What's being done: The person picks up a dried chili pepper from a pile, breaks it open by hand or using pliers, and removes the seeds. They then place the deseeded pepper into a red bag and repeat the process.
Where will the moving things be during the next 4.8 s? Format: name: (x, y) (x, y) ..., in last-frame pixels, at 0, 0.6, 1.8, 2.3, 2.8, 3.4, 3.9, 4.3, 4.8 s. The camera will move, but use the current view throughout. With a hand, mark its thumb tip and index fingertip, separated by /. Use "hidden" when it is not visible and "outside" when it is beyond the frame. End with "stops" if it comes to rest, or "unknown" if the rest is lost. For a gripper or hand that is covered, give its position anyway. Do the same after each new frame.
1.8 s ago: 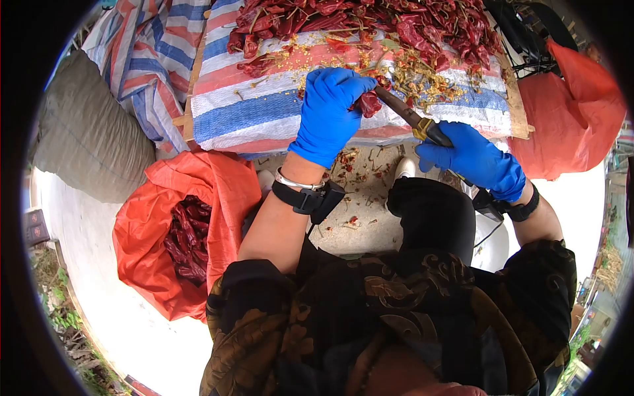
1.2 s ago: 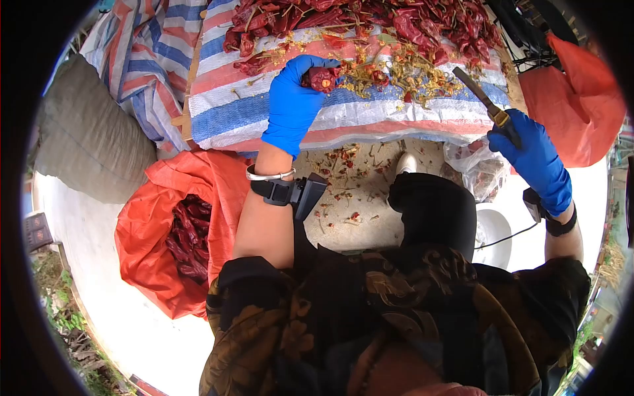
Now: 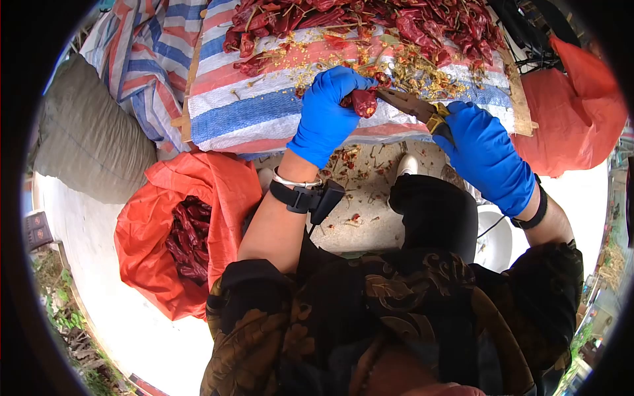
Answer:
yellow-handled pliers: (434, 118) (443, 113) (439, 128) (458, 112) (433, 111) (529, 90) (524, 93) (521, 95) (516, 98)
handful of dried red chilies: (363, 102) (360, 97) (368, 102) (356, 89) (361, 99) (337, 75) (337, 77) (335, 79) (329, 77)
dried red chili: hidden hidden hidden hidden hidden hidden hidden (473, 42) (356, 59)
left hand: (361, 98)/(364, 85) (372, 100)/(364, 81) (371, 100)/(372, 86) (372, 94)/(363, 74) (364, 95)/(363, 83) (364, 81)/(353, 63) (368, 81)/(354, 77) (372, 83)/(357, 73) (366, 80)/(345, 69)
right hand: (447, 136)/(451, 119) (451, 140)/(451, 117) (437, 152)/(441, 157) (455, 137)/(454, 113) (428, 133)/(442, 124) (516, 100)/(525, 107) (481, 50)/(489, 34) (471, 49)/(475, 38) (379, 66)/(370, 47)

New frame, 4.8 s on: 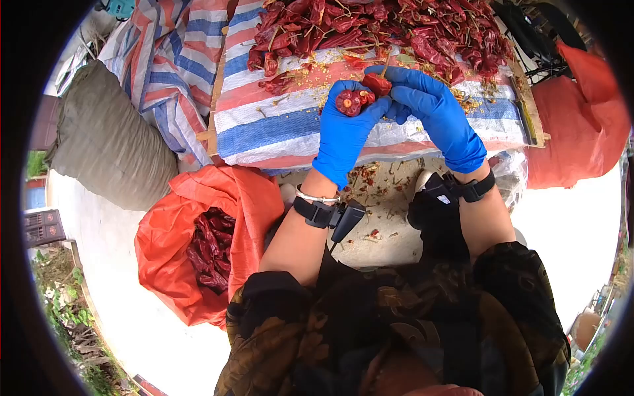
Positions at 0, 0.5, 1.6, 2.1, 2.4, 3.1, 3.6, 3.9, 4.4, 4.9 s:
handful of dried red chilies: (352, 101) (371, 111) (366, 120) (372, 120) (372, 121) (357, 101) (348, 100) (366, 106) (370, 109) (375, 112)
dried red chili: (376, 84) (392, 99) (390, 103) (396, 103) (397, 105) hidden hidden hidden hidden hidden
dried red chili: hidden hidden hidden hidden hidden hidden (461, 47) (391, 87) (387, 103) (403, 105)
left hand: (386, 104)/(367, 93) (401, 113)/(384, 100) (395, 115)/(386, 103) (398, 114)/(391, 105) (399, 113)/(392, 104) (384, 100)/(375, 95) (379, 98)/(366, 90) (397, 112)/(376, 91) (403, 117)/(395, 105) (404, 115)/(404, 109)
right hand: (398, 91)/(388, 73) (404, 89)/(398, 87) (416, 81)/(408, 82) (409, 90)/(402, 92) (425, 80)/(412, 88) (444, 56)/(444, 50) (450, 47)/(460, 40) (394, 92)/(405, 84) (404, 97)/(402, 93) (420, 96)/(406, 95)

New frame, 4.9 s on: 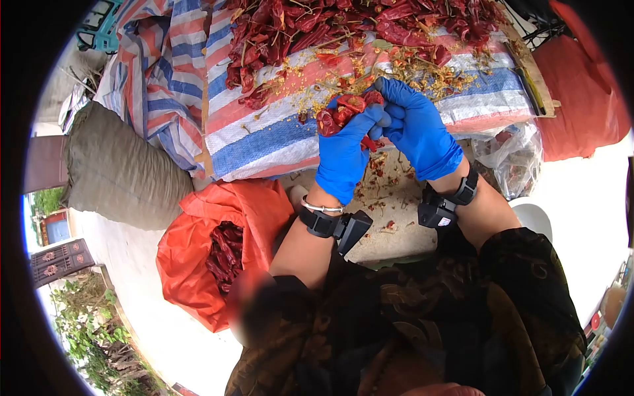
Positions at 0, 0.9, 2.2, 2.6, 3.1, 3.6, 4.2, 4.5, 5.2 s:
handful of dried red chilies: (342, 113) (343, 105) (325, 107) (322, 104) (336, 97) (328, 101) (338, 108) (350, 105) (344, 114)
dried red chili: hidden hidden hidden (439, 50) (371, 90) (360, 107) (373, 105) (375, 102) hidden
left hand: (374, 110)/(375, 103) (370, 104)/(373, 98) (343, 92)/(344, 96) (338, 93)/(341, 97) (362, 90)/(355, 80) (351, 94)/(349, 92) (368, 110)/(363, 96) (383, 112)/(372, 95) (376, 118)/(374, 112)
right hand: (390, 84)/(375, 86) (393, 77)/(391, 87) (416, 66)/(419, 39) (443, 62)/(448, 45) (378, 106)/(381, 84) (370, 118)/(376, 94) (387, 86)/(382, 93) (383, 89)/(388, 101) (414, 60)/(421, 79)

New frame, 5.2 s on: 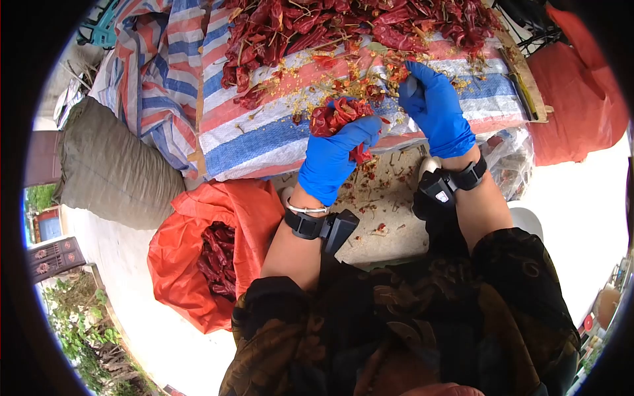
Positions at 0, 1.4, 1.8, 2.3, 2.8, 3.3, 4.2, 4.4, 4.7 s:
handful of dried red chilies: (339, 116) (295, 107) (331, 114) (345, 118) (344, 120) (336, 118) (198, 246) hidden hidden
left hand: (370, 120)/(369, 114) (329, 104)/(319, 94) (357, 112)/(335, 95) (374, 123)/(354, 104) (381, 132)/(372, 113) (374, 120)/(366, 110) (211, 253)/(181, 246) (200, 243)/(164, 234) (236, 95)/(212, 94)
right hand: (410, 64)/(416, 83) (342, 122)/(332, 95) (355, 99)/(377, 95) (383, 93)/(392, 114) (373, 108)/(379, 125) (390, 82)/(379, 97) (397, 77)/(398, 61) (396, 80)/(397, 62) (376, 87)/(375, 77)

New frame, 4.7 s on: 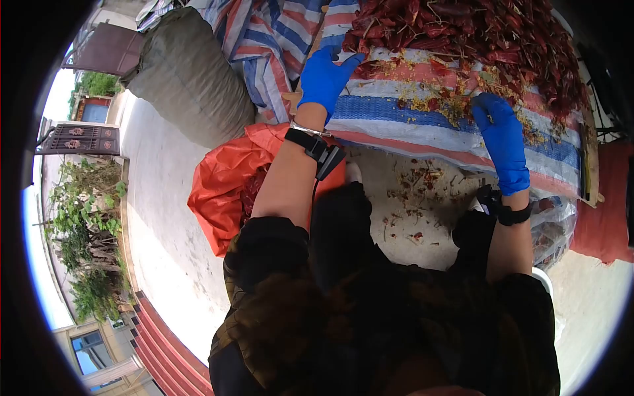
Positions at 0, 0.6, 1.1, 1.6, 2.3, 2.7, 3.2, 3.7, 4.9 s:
dried red chili: hidden hidden hidden hidden hidden hidden (420, 19) (441, 76) (450, 104)
left hand: (361, 60)/(336, 50) (350, 52)/(335, 49) unknown
right hand: (478, 109)/(480, 100) (468, 97)/(469, 92) (479, 99)/(479, 95) (477, 102)/(476, 98) (493, 113)/(493, 111) (485, 122)/(485, 115) (483, 117)/(481, 107) (455, 102)/(459, 95) (467, 98)/(465, 114)

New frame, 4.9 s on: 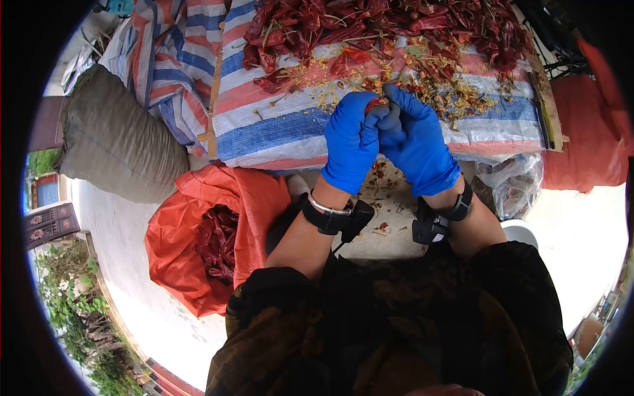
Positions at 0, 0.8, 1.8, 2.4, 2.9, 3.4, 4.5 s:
dried red chili: (376, 104) (359, 114) (266, 111) (261, 108) (268, 107) (258, 123) (262, 122)
dried red chili: hidden hidden (341, 66) (282, 97) (292, 103) (286, 104) (298, 118)
left hand: (378, 109)/(378, 101) (379, 115)/(385, 123) (278, 98)/(283, 98) (280, 99)/(280, 92) (293, 97)/(300, 89) (270, 100)/(277, 95) (280, 104)/(285, 100)
right hand: (396, 89)/(398, 112) (434, 56)/(424, 61) (348, 62)/(358, 57) (283, 108)/(288, 82) (298, 111)/(310, 117) (301, 87)/(317, 107) (344, 34)/(336, 28)

